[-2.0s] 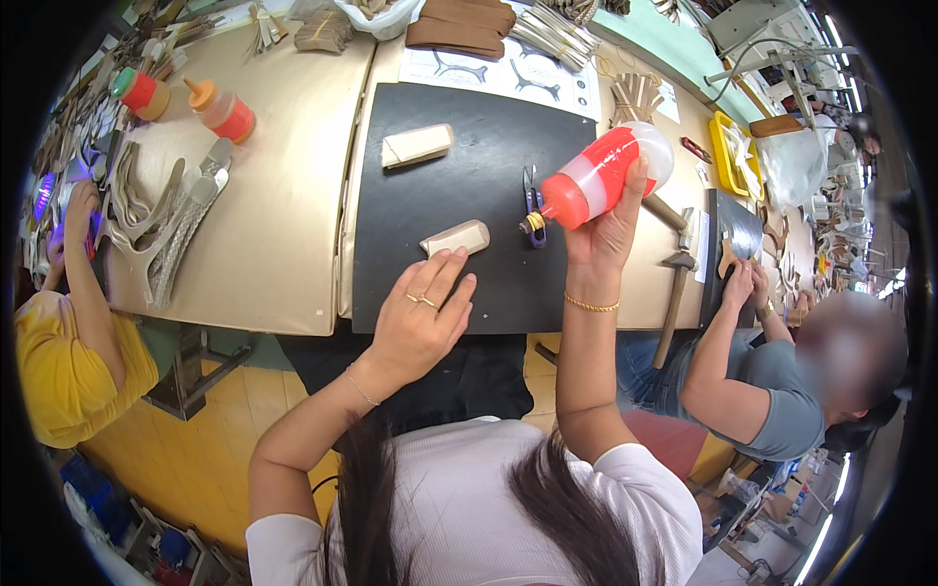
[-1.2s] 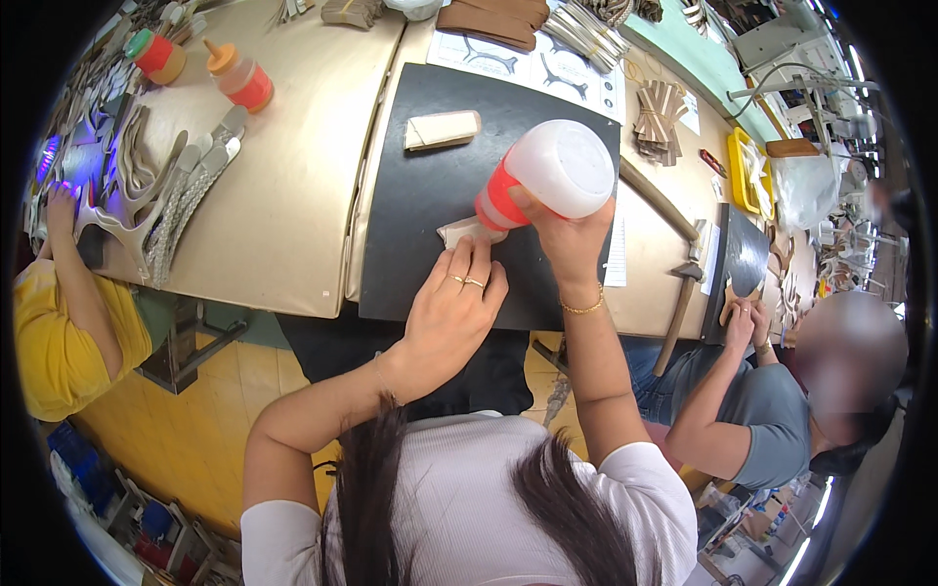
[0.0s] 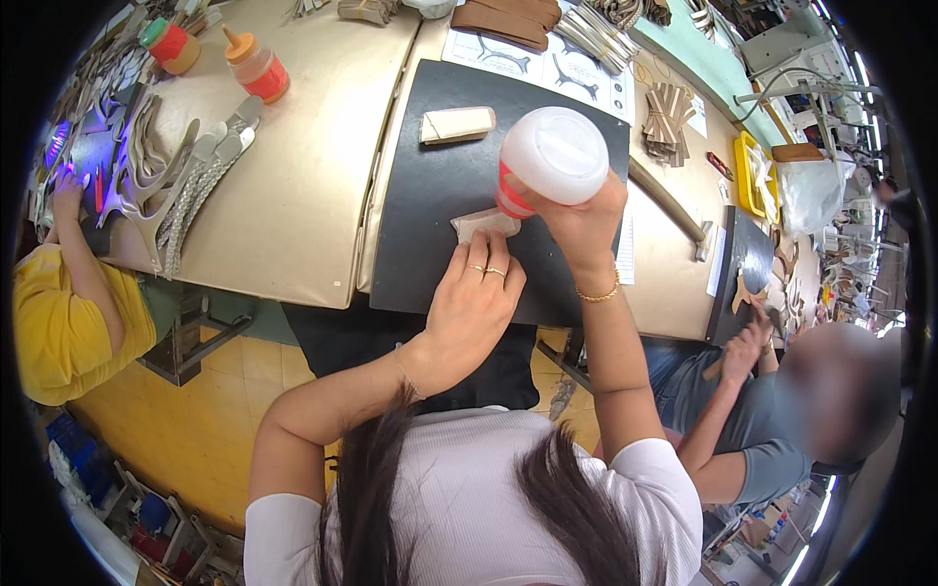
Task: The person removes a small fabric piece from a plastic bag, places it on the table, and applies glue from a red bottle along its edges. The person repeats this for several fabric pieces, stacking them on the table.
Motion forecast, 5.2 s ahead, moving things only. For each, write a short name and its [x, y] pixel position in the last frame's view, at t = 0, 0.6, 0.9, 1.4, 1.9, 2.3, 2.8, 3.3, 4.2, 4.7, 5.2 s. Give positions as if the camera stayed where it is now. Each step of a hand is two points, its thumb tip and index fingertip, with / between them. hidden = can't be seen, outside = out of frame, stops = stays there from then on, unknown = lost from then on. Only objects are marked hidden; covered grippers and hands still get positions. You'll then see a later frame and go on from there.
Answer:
red glue bottle: [548, 164] [515, 165] [719, 201] [701, 206] [695, 198] [681, 189] [584, 167] [537, 165] [580, 168] [592, 184] [615, 229]
left hand: [497, 290]/[506, 258] [496, 289]/[503, 258] [495, 291]/[505, 256] [485, 286]/[498, 258] [483, 287]/[499, 258] [492, 289]/[504, 259] [495, 292]/[504, 262] [498, 292]/[505, 262] [495, 289]/[502, 259] [490, 291]/[503, 259] [478, 241]/[489, 217]
right hand: [503, 183]/[530, 151] [480, 186]/[507, 151] [747, 207]/[721, 171] [739, 210]/[701, 181] [738, 200]/[697, 168] [712, 180]/[683, 153] [554, 164]/[571, 143] [498, 173]/[518, 148] [542, 173]/[565, 149] [557, 185]/[585, 164] [598, 229]/[621, 203]

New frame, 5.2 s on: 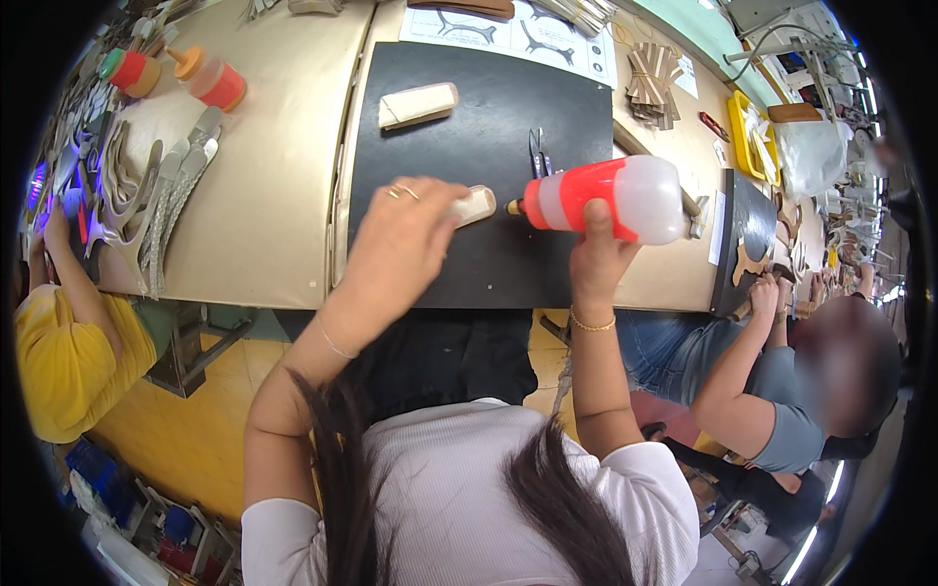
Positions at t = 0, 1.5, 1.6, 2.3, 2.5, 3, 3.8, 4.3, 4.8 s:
red glue bottle: [601, 201] [598, 227] [604, 223] [623, 211] [625, 212] [581, 187] [498, 161] [595, 166] [564, 148]
small beige fabric piece: [469, 207] [461, 209] [461, 211] [437, 85] [415, 67] stops
left hand: [452, 226]/[461, 199] [441, 204]/[439, 194] [442, 205]/[439, 197] [422, 80]/[421, 75] [406, 48]/[398, 39] [458, 282]/[471, 255] [459, 283]/[471, 253] [474, 276]/[482, 241] [441, 210]/[439, 192]
right hand: [581, 202]/[607, 172] [603, 241]/[609, 194] [606, 234]/[610, 192] [632, 215]/[632, 185] [630, 216]/[634, 189] [549, 193]/[584, 167] [458, 176]/[488, 146] [574, 161]/[602, 140] [521, 152]/[551, 127]

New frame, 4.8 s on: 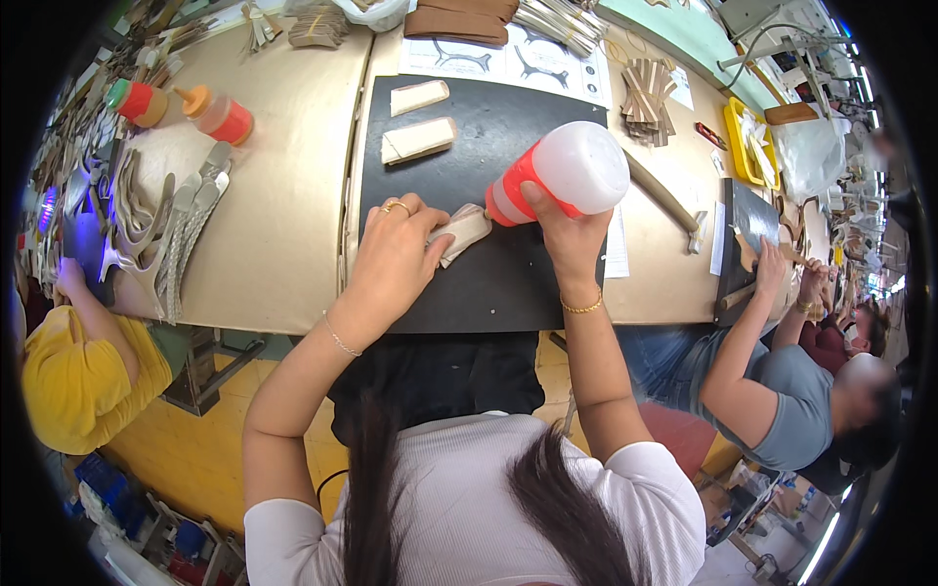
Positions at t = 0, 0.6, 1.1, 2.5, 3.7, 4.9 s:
red glue bottle: [558, 176] [575, 210] [558, 214] [619, 227] [534, 161] [550, 159]
small beige fabric piece: [462, 230] [461, 227] [458, 228] [421, 111] stops
left hand: [445, 239]/[443, 222] [445, 238]/[440, 225] [446, 238]/[440, 226] [402, 113]/[400, 78] [469, 313]/[476, 278] [453, 239]/[447, 219]
right hand: [517, 183]/[546, 156] [557, 210]/[580, 190] [532, 221]/[562, 191] [634, 230]/[626, 202] [501, 170]/[515, 145] [513, 169]/[531, 143]

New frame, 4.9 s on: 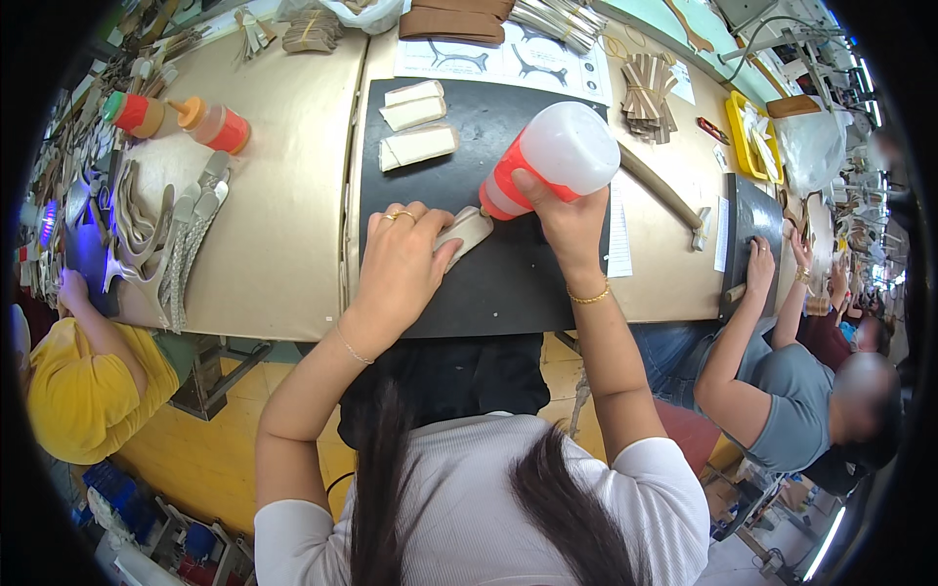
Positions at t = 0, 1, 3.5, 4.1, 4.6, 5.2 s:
red glue bottle: [550, 161] [562, 205] [613, 202] [524, 144] [467, 173] [509, 135]
small beige fabric piece: [465, 234] [460, 232] [409, 95] stops
left hand: [454, 242]/[447, 223] [448, 236]/[438, 226] [403, 113]/[390, 94] [480, 310]/[489, 270] [486, 308]/[494, 270] [489, 307]/[492, 269]
right hand: [512, 172]/[530, 145] [543, 211]/[566, 184] [619, 203]/[622, 171] [484, 160]/[503, 130] [429, 209]/[443, 167] [471, 151]/[490, 122]

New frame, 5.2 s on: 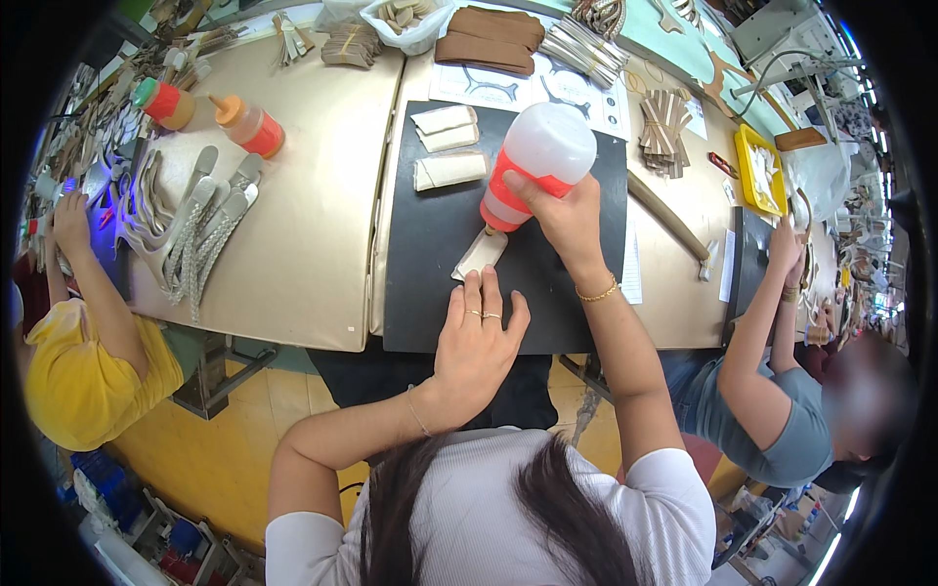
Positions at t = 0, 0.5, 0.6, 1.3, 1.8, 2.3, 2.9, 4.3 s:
red glue bottle: [538, 166] [539, 174] [561, 164] [581, 192] [585, 218] [558, 257] [625, 258] [606, 227]
small beige fabric piece: [481, 255] [480, 257] [480, 254] [485, 247] [480, 257] [482, 255] [495, 274] [444, 117]
left hand: [507, 328]/[512, 292] [504, 326]/[512, 290] [503, 324]/[514, 286] [493, 292]/[500, 265] [463, 266]/[458, 238] [465, 263]/[458, 238] [476, 277]/[480, 265] [434, 132]/[413, 97]
right hand: [503, 179]/[519, 151] [506, 184]/[513, 159] [523, 174]/[536, 148] [551, 197]/[566, 177] [566, 222]/[586, 200] [530, 272]/[557, 239] [637, 260]/[630, 228] [592, 233]/[611, 203]

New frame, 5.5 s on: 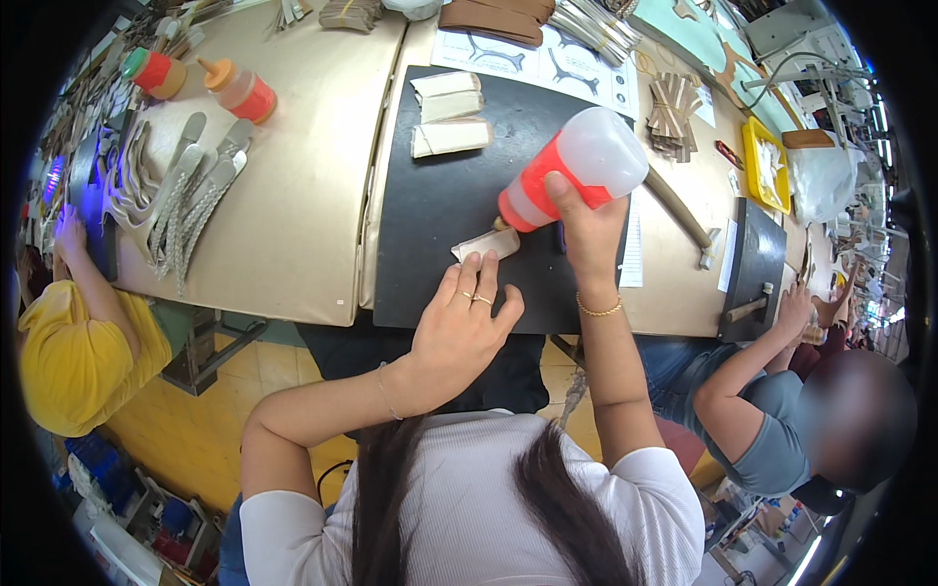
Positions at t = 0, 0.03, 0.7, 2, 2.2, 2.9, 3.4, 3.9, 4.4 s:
red glue bottle: [573, 171] [580, 172] [605, 215] [649, 248] [642, 246] [643, 240] [644, 236] [593, 191] [554, 180]
small beige fabric piece: [485, 246] [485, 246] [499, 241] [486, 248] [488, 248] [440, 87] [440, 82] [447, 81] [447, 81]
left hand: [498, 322]/[507, 287] [499, 321]/[507, 286] [482, 273]/[493, 252] [474, 267]/[471, 231] [478, 270]/[476, 235] [430, 106]/[421, 79] [430, 91]/[424, 56] [491, 304]/[504, 273] [495, 323]/[511, 287]
right hand: [538, 175]/[552, 155] [548, 171]/[562, 153] [580, 220]/[604, 192] [663, 258]/[656, 223] [655, 256]/[651, 221] [657, 248]/[655, 216] [655, 245]/[654, 214] [569, 195]/[585, 172] [518, 191]/[533, 166]

